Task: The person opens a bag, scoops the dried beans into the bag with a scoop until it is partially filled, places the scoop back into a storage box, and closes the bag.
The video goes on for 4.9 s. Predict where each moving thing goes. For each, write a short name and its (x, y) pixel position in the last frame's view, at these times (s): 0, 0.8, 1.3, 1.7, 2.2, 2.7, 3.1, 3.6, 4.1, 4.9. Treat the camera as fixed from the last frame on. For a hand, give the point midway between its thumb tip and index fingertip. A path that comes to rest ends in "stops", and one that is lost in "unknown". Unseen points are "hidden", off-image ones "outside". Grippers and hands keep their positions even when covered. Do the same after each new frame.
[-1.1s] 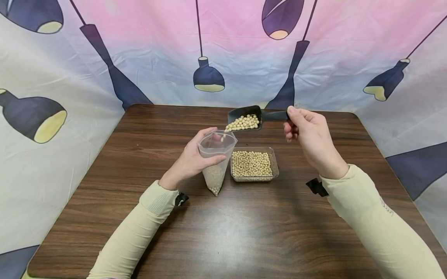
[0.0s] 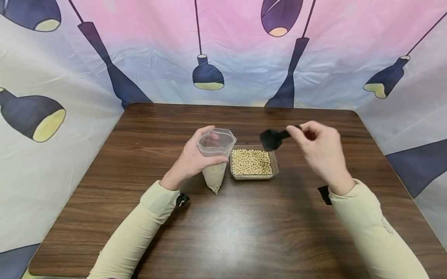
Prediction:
black plastic scoop: (275, 139) (269, 154) (260, 159) (258, 159) (264, 153) (271, 139) (266, 124) (250, 118) (246, 116) (249, 119)
right hand: (286, 131) (280, 148) (275, 158) (276, 156) (284, 152) (293, 138) (292, 122) (279, 113) (275, 109) (278, 112)

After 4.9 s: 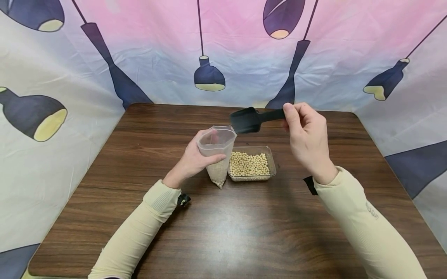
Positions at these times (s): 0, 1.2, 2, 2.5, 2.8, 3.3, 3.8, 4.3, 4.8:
black plastic scoop: (252, 119) (263, 161) (255, 164) (259, 156) (266, 149) (263, 129) (248, 115) (248, 111) (251, 107)
right hand: (281, 113) (278, 153) (273, 159) (281, 156) (286, 149) (289, 129) (278, 115) (279, 108) (283, 105)

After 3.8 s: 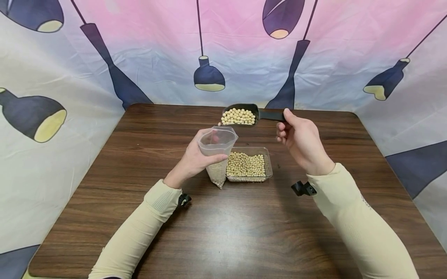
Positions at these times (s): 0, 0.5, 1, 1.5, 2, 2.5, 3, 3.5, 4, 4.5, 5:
black plastic scoop: (247, 115) (248, 111) (250, 107) (253, 107) (265, 120) (267, 154) (261, 156) (257, 159) stops
right hand: (278, 115) (278, 108) (283, 105) (285, 105) (285, 119) (275, 145) (274, 146) (274, 156) (270, 159) (271, 163) (274, 160)

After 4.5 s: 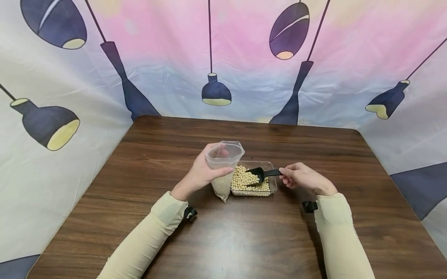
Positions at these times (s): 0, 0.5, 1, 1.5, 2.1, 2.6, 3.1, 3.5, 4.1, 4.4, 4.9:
black plastic scoop: (258, 175) (260, 173) (266, 169) (278, 159) (269, 141) (257, 134) (252, 138) (251, 139) (247, 143) (247, 145) (288, 139)
right hand: (276, 176) (279, 173) (285, 172) (296, 162) (293, 151) (283, 146) (279, 148) (278, 149) (274, 153) (275, 153) (316, 146)

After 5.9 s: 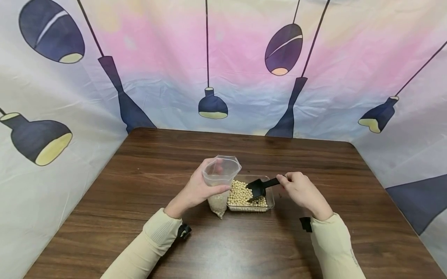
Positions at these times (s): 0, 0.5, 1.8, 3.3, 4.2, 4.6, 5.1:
black plastic scoop: (259, 188) (255, 190) (266, 176) (245, 159) (245, 159) (245, 159) (273, 157)
right hand: (276, 184) (272, 190) (286, 178) (272, 165) (271, 166) (272, 168) (297, 166)

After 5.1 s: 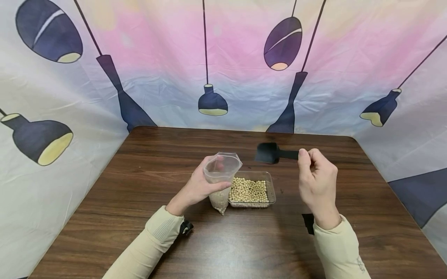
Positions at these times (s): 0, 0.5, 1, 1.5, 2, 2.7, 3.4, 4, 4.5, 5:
black plastic scoop: (272, 153) (270, 182) (261, 184) (250, 185) (254, 184) (269, 174) (261, 151) (252, 146) (254, 143) (255, 150)
right hand: (297, 162) (278, 174) (279, 180) (269, 187) (276, 186) (292, 180) (289, 156) (283, 146) (285, 143) (285, 147)

